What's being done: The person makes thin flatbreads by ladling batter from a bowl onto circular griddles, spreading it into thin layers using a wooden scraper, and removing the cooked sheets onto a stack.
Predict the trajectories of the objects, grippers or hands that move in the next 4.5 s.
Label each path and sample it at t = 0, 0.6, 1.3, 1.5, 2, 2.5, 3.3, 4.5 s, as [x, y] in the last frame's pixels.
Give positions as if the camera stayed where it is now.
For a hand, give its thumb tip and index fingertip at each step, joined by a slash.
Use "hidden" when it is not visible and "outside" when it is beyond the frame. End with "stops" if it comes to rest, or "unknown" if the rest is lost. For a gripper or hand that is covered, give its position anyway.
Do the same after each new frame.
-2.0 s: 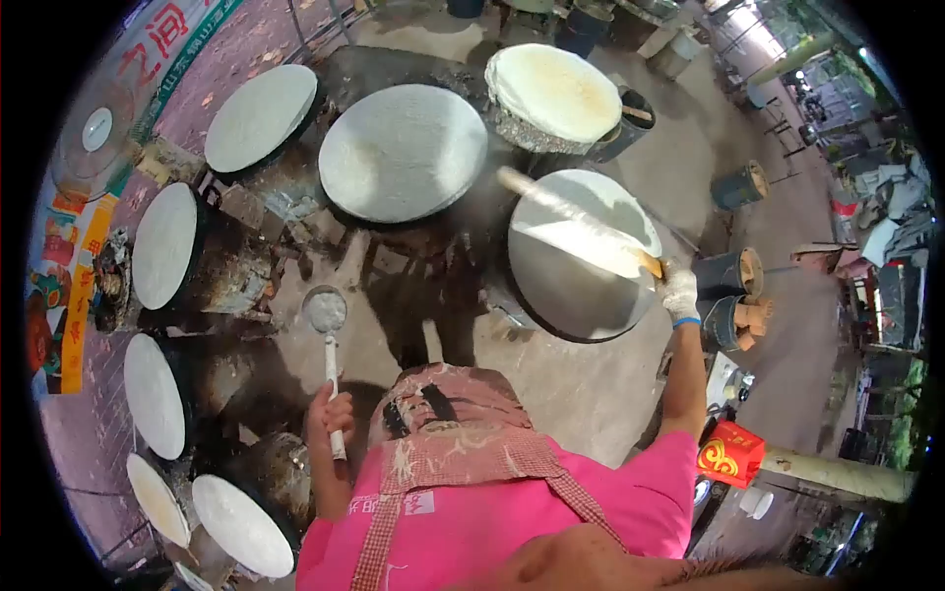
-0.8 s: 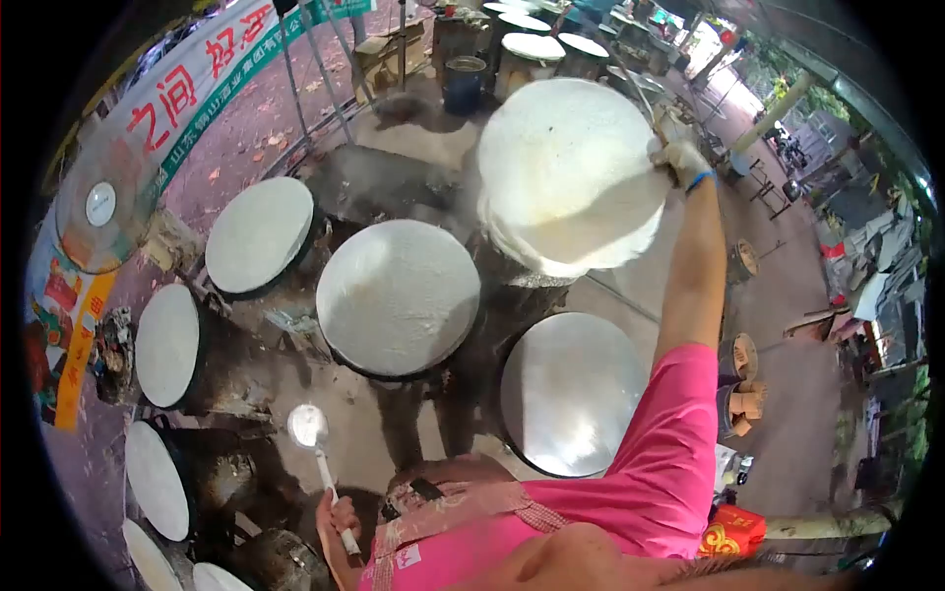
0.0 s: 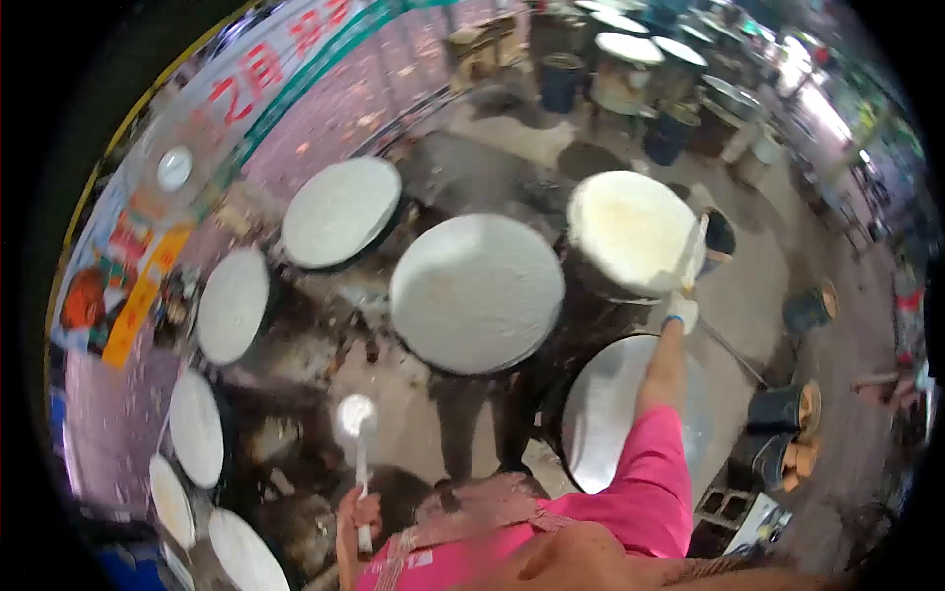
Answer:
metal ladle with white handle: [362, 461] [353, 582] outside outside hidden outside [656, 483] [518, 470]
long wooden scraper: [692, 256] [339, 424] outside outside hidden outside [718, 511] [655, 441]
left hand: [358, 488]/[356, 505] outside outside outside unknown
right hand: [673, 288]/[679, 304] [407, 428]/[410, 424] outside outside outside outside [701, 572]/[714, 559] [645, 494]/[649, 486]

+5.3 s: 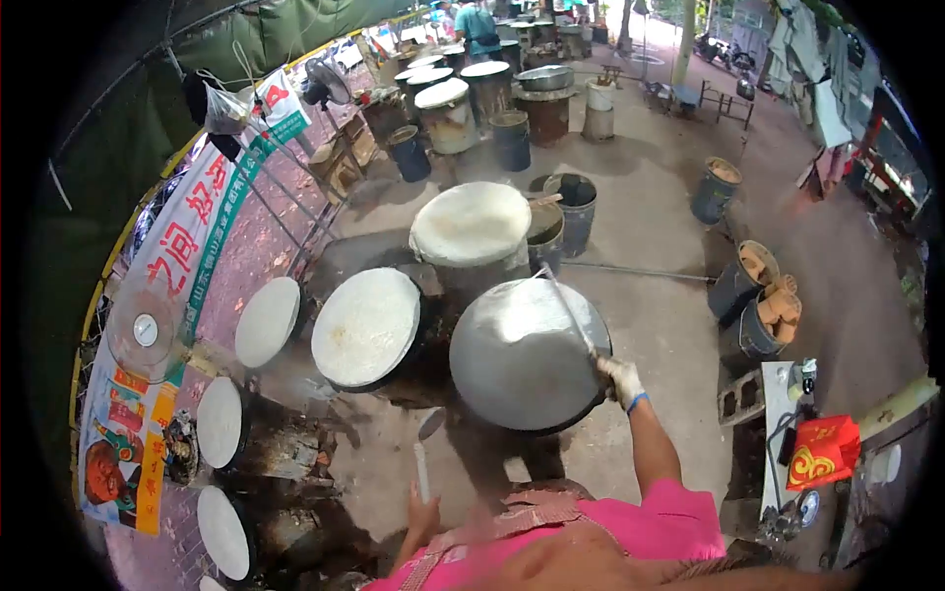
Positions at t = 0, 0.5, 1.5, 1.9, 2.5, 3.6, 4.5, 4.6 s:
metal ladle with white handle: [422, 461] [426, 495] [425, 519] [424, 528] [406, 543] [383, 544] [436, 511] [443, 511]
long wooden scraper: [573, 316] [528, 339] [538, 388] [535, 375] [613, 415] [520, 415] [599, 405] [595, 338]
left hand: [436, 496]/[422, 478] [450, 527]/[432, 517] [451, 542]/[433, 536] [453, 555]/[433, 547] [430, 573]/[414, 557] [394, 578]/[401, 584] [438, 548]/[433, 560] [446, 551]/[440, 562]
right hand: [598, 362]/[594, 364] [579, 359]/[587, 367] [608, 374]/[612, 377] [599, 363]/[602, 364] [670, 404]/[670, 405] [543, 461]/[548, 452] [606, 418]/[611, 413] [614, 384]/[620, 378]

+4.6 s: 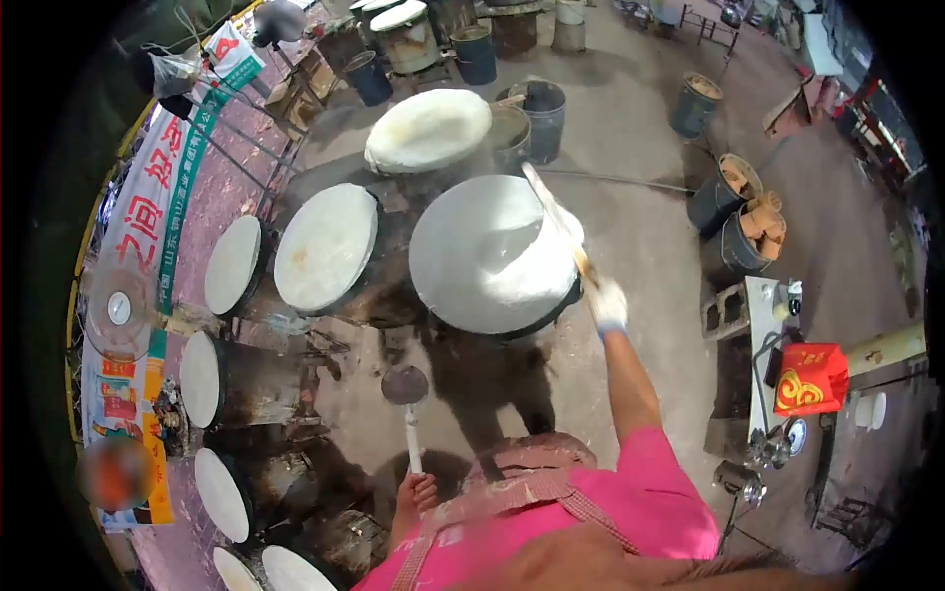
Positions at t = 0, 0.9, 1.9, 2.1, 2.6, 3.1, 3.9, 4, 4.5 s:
metal ladle with white handle: [412, 430] [375, 452] [401, 353] [402, 370] [344, 413] [295, 429] [264, 426] [268, 429] [272, 418]
long wooden scraper: [561, 229] [565, 230] [489, 314] [494, 313] [439, 347] [303, 322] [258, 329] [249, 326] [267, 93]
thin round flatbread: [325, 247] [325, 247] [325, 247] [325, 247] [325, 247] [325, 247] [319, 250] [312, 249] [317, 154]
left hand: [419, 475]/[415, 488] [383, 480]/[379, 495] [407, 375]/[414, 369] [399, 388]/[407, 381] [354, 445]/[359, 445] [302, 457]/[307, 474] [269, 443]/[270, 458] [272, 445]/[274, 460] [277, 433]/[276, 448]
right hand: [585, 278]/[592, 273] [576, 299]/[580, 298] [532, 393]/[535, 385] [524, 388]/[526, 374] [509, 387]/[504, 368] [351, 303]/[347, 289] [290, 309]/[294, 300] [281, 302]/[288, 298] [282, 110]/[288, 111]

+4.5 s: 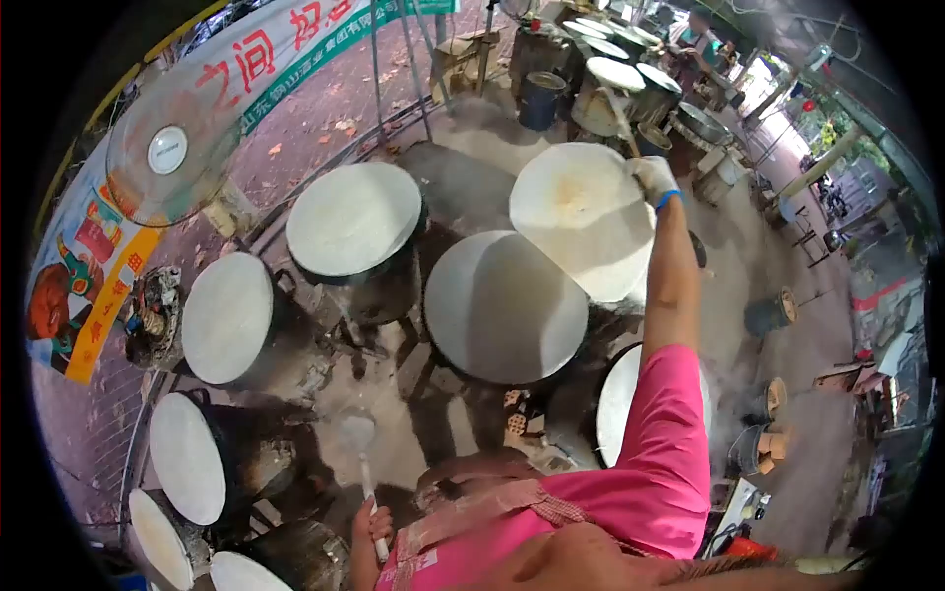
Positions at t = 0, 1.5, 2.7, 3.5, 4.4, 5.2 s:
metal ladle with white handle: [366, 476] outside hidden [355, 506] [495, 235] [387, 353]
long wooden scraper: [622, 124] [302, 528] hidden [457, 487] [541, 311] [570, 316]
thin round flatbread: [582, 216] hidden hidden [638, 251] stops
left hand: [367, 496]/[368, 519] outside unknown
right hand: [624, 162]/[625, 169] [348, 494]/[343, 486] unknown

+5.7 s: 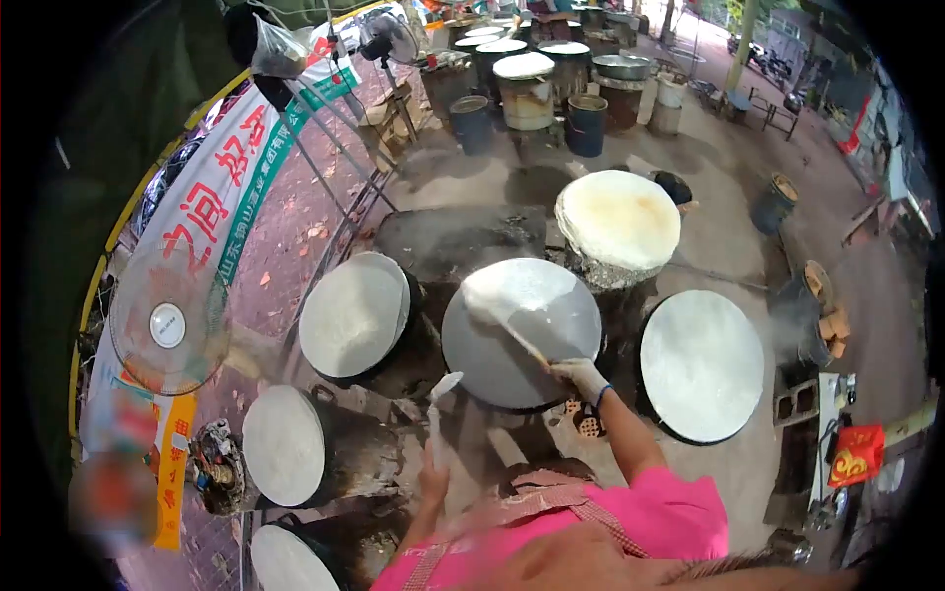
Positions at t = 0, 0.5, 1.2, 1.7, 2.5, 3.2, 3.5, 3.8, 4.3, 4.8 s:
metal ladle with white handle: [434, 421] [431, 472] [435, 499] [438, 514] [404, 539] [373, 548] [390, 541] [400, 533] [426, 509] [425, 514]
long wooden scraper: [517, 337] [529, 321] [512, 342] [523, 363] [584, 395] [528, 421] [481, 407] [543, 375] [543, 404] [531, 362]
left hand: [446, 466]/[430, 444] [451, 508]/[432, 494] [459, 530]/[439, 518] [468, 544]/[446, 534] [420, 567]/[406, 551] [378, 576]/outside [399, 567]/[406, 584] [417, 565]/[419, 573] [438, 539]/[439, 546] [440, 544]/[440, 547]
right hand: [556, 371]/[553, 371] [586, 337]/[586, 343] [576, 343]/[582, 346] [601, 348]/[603, 348] [628, 472]/[630, 462] [549, 461]/[553, 454] [531, 449]/[536, 442] [562, 419]/[567, 417] [583, 440]/[591, 424] [551, 388]/[556, 389]

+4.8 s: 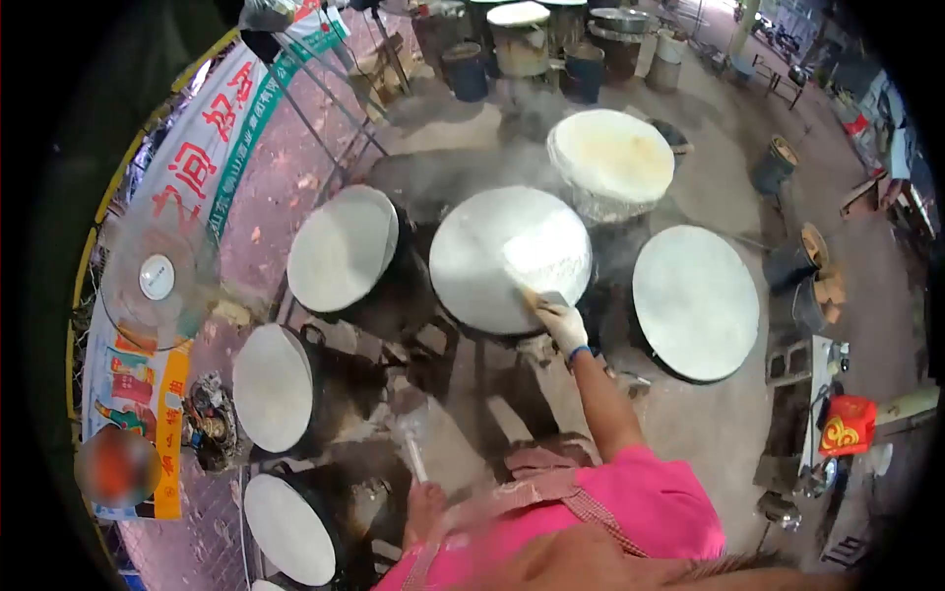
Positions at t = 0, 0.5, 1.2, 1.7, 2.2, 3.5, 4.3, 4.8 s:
metal ladle with white handle: [412, 448] [381, 449] [439, 312] [417, 378] [364, 426] [382, 569] outside outside
long wooden scraper: [520, 284] [574, 252] [561, 277] [460, 317] [379, 328] [193, 479] outside [237, 585]
thin round flatbread: [273, 387] [273, 387] [273, 387] [273, 387] [273, 387] [196, 432] outside outside
left hand: [428, 481]/[428, 483] [394, 473]/[389, 488] [460, 333]/[450, 329] [419, 393]/[426, 392] [371, 444]/[383, 429] [404, 575]/[407, 580] outside outside
right hand: [540, 310]/[545, 313] [588, 303]/[587, 307] [591, 344]/[601, 341] [523, 386]/[524, 370] [445, 354]/[446, 345] [168, 418]/[164, 418] outside [269, 584]/[268, 576]

